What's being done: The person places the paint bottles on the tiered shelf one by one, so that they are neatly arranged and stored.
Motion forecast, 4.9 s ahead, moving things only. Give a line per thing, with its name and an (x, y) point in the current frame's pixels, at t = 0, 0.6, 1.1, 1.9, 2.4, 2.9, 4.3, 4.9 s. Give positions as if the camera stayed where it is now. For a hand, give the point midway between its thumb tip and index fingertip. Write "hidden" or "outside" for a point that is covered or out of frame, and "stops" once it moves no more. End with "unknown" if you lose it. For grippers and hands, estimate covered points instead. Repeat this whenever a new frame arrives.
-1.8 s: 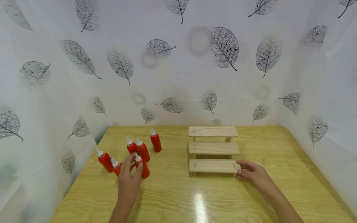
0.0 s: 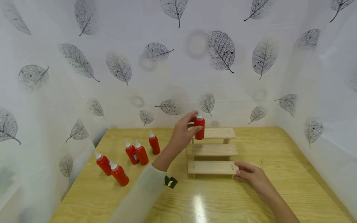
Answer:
red paint bottle: (199, 127) (219, 123) stops
red paint bottle: (119, 175) (119, 175) (119, 175) (119, 175) (119, 175) (119, 175) (129, 173) (152, 160)
left hand: (201, 119) (221, 115) (222, 116) (182, 135) (149, 157) (115, 171) (125, 166) (150, 155)

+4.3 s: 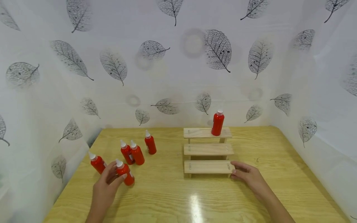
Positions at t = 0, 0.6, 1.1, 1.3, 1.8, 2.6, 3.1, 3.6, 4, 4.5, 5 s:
red paint bottle: (125, 173) (148, 160) (171, 146) (180, 140) (195, 126) (201, 122) stops
left hand: (120, 167) (146, 155) (170, 141) (180, 133) (195, 118) (200, 114) (177, 126) (133, 141) (122, 147) (124, 149) (118, 146)

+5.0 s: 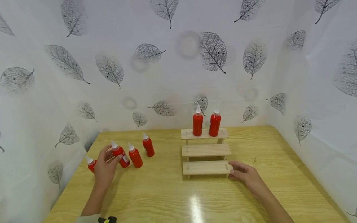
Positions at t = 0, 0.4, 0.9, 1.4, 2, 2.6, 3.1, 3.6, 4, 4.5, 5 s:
red paint bottle: (120, 155) (116, 152) (142, 149) (171, 145) (195, 141) (213, 139) stops
left hand: (115, 149) (111, 146) (139, 142) (171, 139) (197, 134) (216, 133) (218, 133) (205, 136) (185, 144) (151, 151) (129, 151)

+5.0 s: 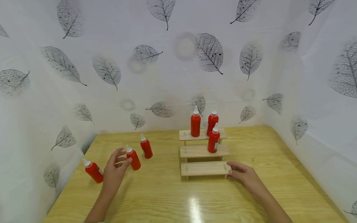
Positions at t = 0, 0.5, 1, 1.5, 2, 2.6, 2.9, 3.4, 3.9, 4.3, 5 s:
red paint bottle: (133, 159) (133, 159) (134, 159) (148, 154) (174, 148) (192, 143) (196, 141) stops
left hand: (126, 153) (130, 152) (131, 153) (145, 147) (173, 141) (194, 136) (197, 135) (195, 135) (171, 141) (146, 145) (144, 142)

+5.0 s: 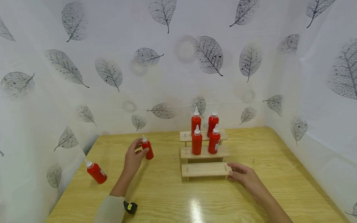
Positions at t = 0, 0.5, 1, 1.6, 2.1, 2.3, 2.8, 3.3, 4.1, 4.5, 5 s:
red paint bottle: (147, 149) (147, 149) (153, 151) (174, 157) (192, 163) (199, 162) (213, 160) (217, 159) stops
left hand: (145, 143) (145, 144) (150, 145) (172, 152) (192, 155) (201, 156) (215, 154) (219, 153) (187, 154) (146, 155) (104, 166)

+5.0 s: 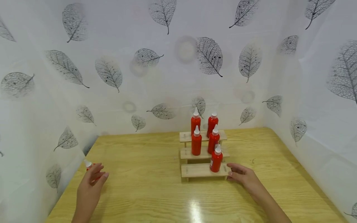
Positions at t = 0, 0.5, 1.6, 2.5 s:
red paint bottle: (92, 169) (92, 169) (103, 171) (159, 162)
left hand: (104, 166) (88, 170) (98, 165) (158, 157)

